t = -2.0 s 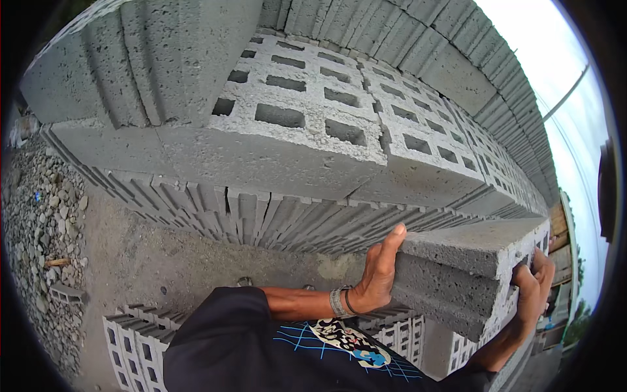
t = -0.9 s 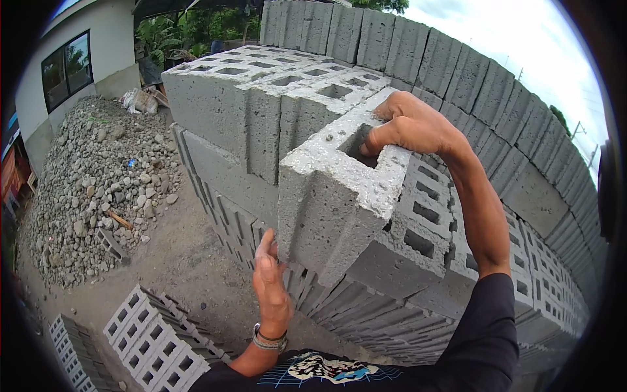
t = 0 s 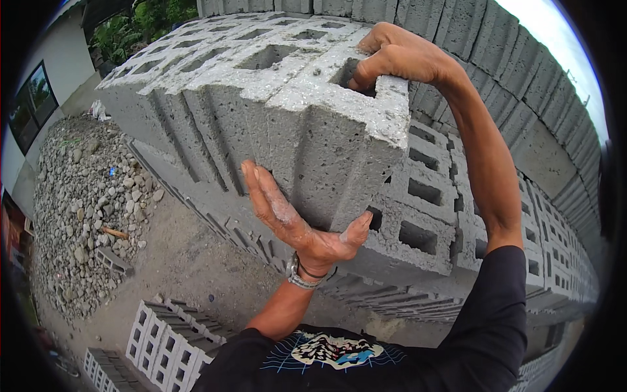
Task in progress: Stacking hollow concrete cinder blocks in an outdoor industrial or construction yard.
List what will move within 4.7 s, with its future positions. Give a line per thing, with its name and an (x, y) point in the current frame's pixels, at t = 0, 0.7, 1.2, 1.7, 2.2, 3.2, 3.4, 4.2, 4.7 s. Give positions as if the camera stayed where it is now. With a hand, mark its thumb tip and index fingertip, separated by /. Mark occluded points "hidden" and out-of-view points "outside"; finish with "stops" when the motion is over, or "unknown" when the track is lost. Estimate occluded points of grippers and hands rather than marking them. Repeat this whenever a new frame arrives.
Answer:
gray hollow concrete block: (333, 132) (351, 128) stops
gray hollow concrete block: hidden outside outside outside outside outside (487, 371) (386, 216) (392, 210)
left hand: (371, 216)/(269, 172) (330, 335)/(329, 327) (380, 342)/(375, 336) (363, 341)/(356, 338) (407, 357)/(397, 357) (433, 379)/(456, 349) (398, 339)/(443, 323) (333, 319)/(299, 271) (420, 294)/(319, 291)
right hand: (363, 80)/(365, 79) (515, 381)/(512, 386) outside outside outside unknown

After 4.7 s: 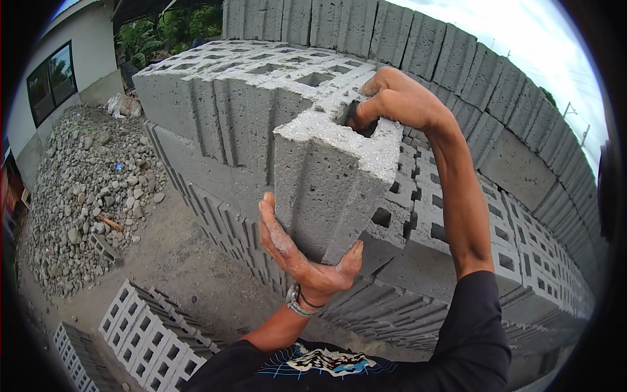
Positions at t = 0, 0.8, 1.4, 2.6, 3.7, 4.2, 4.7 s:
gray hollow concrete block: (338, 176) (346, 149) stops
gray hollow concrete block: hidden hidden outside outside (506, 337) (410, 201) (348, 203)
left hand: (360, 241)/(267, 210) (283, 254)/(277, 235) (361, 349)/(357, 343) outside (420, 316)/(443, 317) (315, 275)/(337, 252) (318, 301)/(292, 258)
right hand: (362, 114)/(368, 116) (516, 141)/(513, 136) unknown

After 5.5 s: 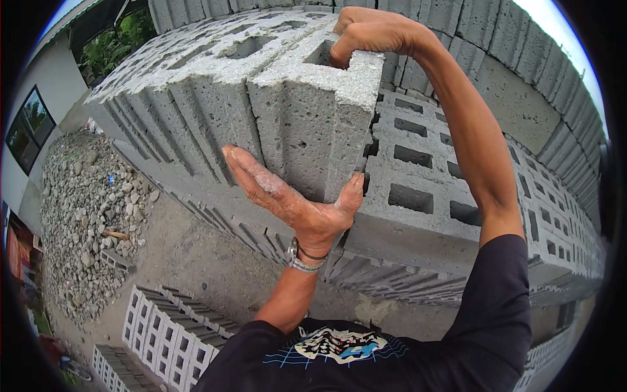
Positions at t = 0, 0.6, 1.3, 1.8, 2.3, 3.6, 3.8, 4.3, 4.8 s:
gray hollow concrete block: hidden hidden outside outside outside (433, 307) (392, 246) (401, 243) (402, 151)
left hand: (355, 176)/(261, 166) (306, 302)/(300, 296) (396, 328)/(390, 322) (399, 334)/(394, 330) (450, 356)/(435, 369) (305, 302)/(354, 250) (285, 272)/(305, 227) (401, 316)/(280, 286) (423, 199)/(335, 174)
right hand: (334, 58)/(354, 56) (550, 285)/(548, 281) outside outside outside (500, 232)/(511, 199) (427, 144)/(436, 128) (407, 129)/(414, 117) (413, 78)/(407, 76)

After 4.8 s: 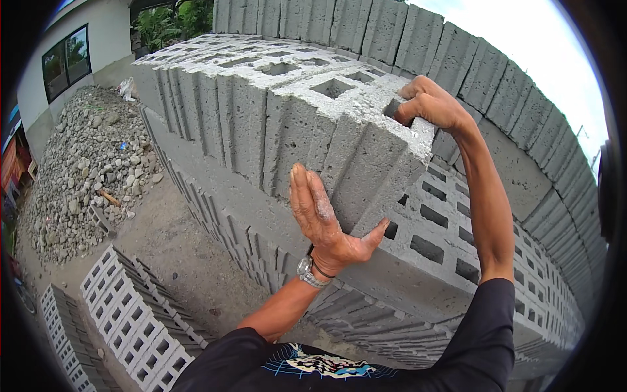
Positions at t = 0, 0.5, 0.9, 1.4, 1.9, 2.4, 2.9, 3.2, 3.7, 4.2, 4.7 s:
gray hollow concrete block: (370, 167) (372, 167) (369, 163) (380, 154) stops
gray hollow concrete block: outside outside outside outside outside outside outside outside outside outside (477, 349)
left hand: (386, 218)/(314, 172) (343, 224)/(314, 164) (342, 207)/(319, 165) (338, 354)/(345, 345) (372, 378)/(373, 370) outside/(385, 386) (376, 382)/(371, 376) (378, 381)/(372, 376) outside (433, 382)/outside (379, 319)/(420, 308)
right hand: (401, 118)/(399, 118) (400, 107)/(399, 112) (404, 101)/(410, 105) (482, 321)/(484, 311) outside unknown

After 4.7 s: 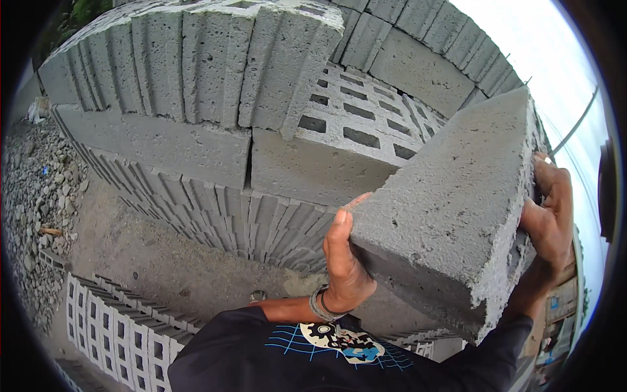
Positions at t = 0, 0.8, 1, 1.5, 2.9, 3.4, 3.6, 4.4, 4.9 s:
gray hollow concrete block: (451, 216) (329, 113) (327, 106) (335, 86) (347, 86) stops
gray hollow concrete block: hidden hidden hidden hidden hidden hidden hidden (455, 364) (443, 372)
left hand: (340, 210)/(376, 193) (271, 189)/(261, 163) (363, 198)/(283, 145) (372, 137)/(317, 99) (315, 125)/(307, 80) (310, 109)/(309, 75) (307, 117)/(306, 78) (376, 299)/(371, 293) (391, 295)/(383, 292)
right hand: (507, 199)/(525, 168) (361, 55)/(361, 54) (343, 46)/(347, 49) (355, 39)/(363, 41) (462, 174)/(455, 169) (452, 174)/(445, 167) (468, 210)/(461, 203) (464, 359)/(460, 369) (451, 363)/(449, 373)

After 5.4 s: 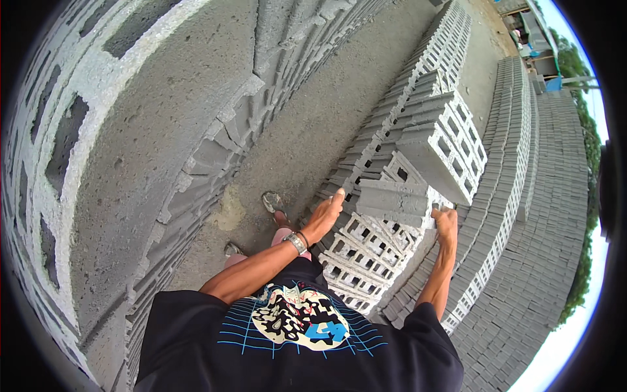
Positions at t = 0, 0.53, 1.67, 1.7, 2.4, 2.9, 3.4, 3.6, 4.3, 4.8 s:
gray hollow concrete block: (394, 204) (346, 255) hidden hidden hidden hidden hidden hidden hidden hidden
gray hollow concrete block: (441, 165) (441, 165) (441, 165) (441, 165) (441, 165) (441, 165) (441, 165) (441, 165) (442, 169) (428, 182)
left hand: (341, 193)/(339, 209) (255, 253)/(280, 223) outside/(127, 391) outside/(124, 386) unknown
right hand: (432, 212)/(433, 216) (392, 258)/(412, 258) unknown

